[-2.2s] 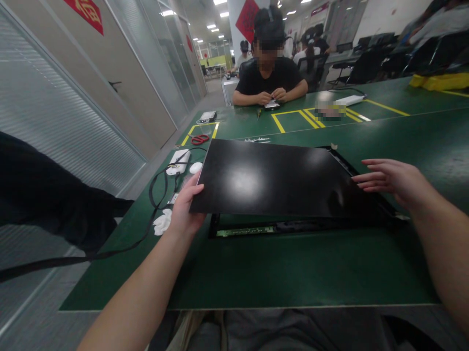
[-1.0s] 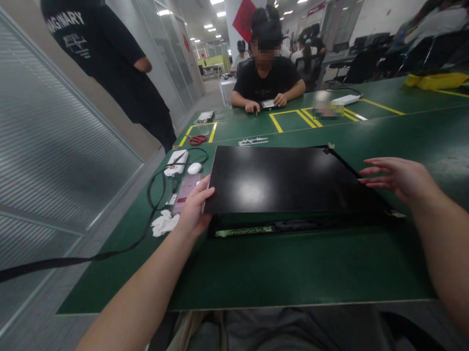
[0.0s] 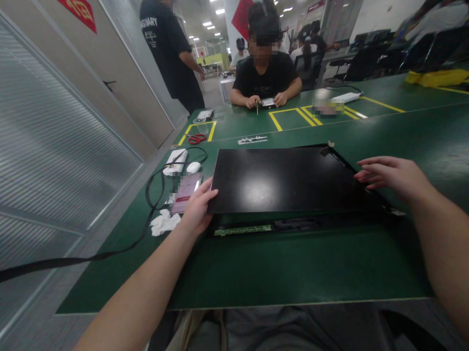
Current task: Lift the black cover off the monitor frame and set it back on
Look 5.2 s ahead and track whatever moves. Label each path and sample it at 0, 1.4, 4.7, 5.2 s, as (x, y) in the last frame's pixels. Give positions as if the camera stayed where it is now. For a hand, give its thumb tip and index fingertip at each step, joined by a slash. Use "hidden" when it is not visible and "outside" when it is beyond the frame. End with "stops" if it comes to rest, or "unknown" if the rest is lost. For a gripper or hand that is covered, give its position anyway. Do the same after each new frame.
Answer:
left hand: (221, 193)/(221, 176) (226, 199)/(224, 183) (224, 201)/(222, 186) (224, 201)/(222, 186)

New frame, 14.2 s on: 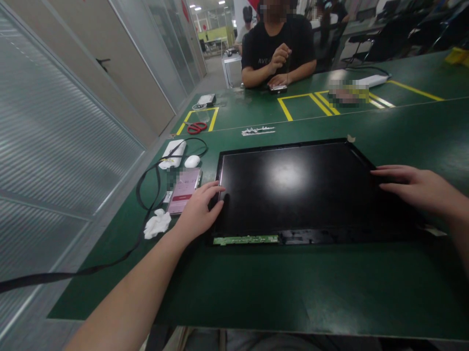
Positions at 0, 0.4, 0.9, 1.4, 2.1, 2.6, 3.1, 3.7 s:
left hand: (221, 201)/(225, 192) (219, 200)/(227, 193) (220, 199)/(227, 194) (220, 199)/(224, 189) (216, 195)/(219, 179) (222, 194)/(214, 181) (218, 191)/(226, 183) (229, 197)/(225, 177)

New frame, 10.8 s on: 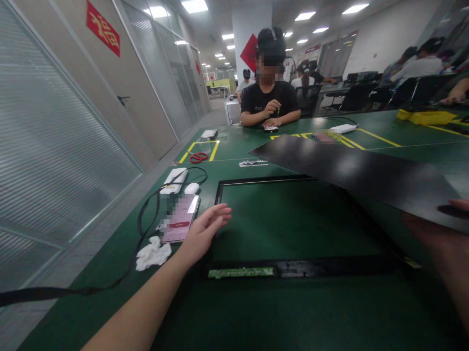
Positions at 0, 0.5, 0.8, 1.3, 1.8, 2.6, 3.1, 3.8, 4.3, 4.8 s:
black flat cover panel: (363, 174) (311, 210) (285, 208) (284, 214) (285, 215) (288, 215) stops
left hand: (224, 217)/(228, 207) (213, 216)/(223, 201) (212, 216)/(214, 197) (217, 218)/(220, 205) (219, 221)/(221, 205) (227, 220)/(220, 203) (228, 220)/(223, 203) (228, 220)/(219, 208) (224, 219)/(219, 207) (227, 225)/(224, 213)
right hand: (436, 201)/(444, 199) (420, 212)/(432, 207) (385, 208)/(366, 195) (370, 210)/(365, 199) (369, 208)/(366, 204) (373, 208)/(370, 204) (371, 209)/(367, 205) (365, 211)/(365, 209) stops

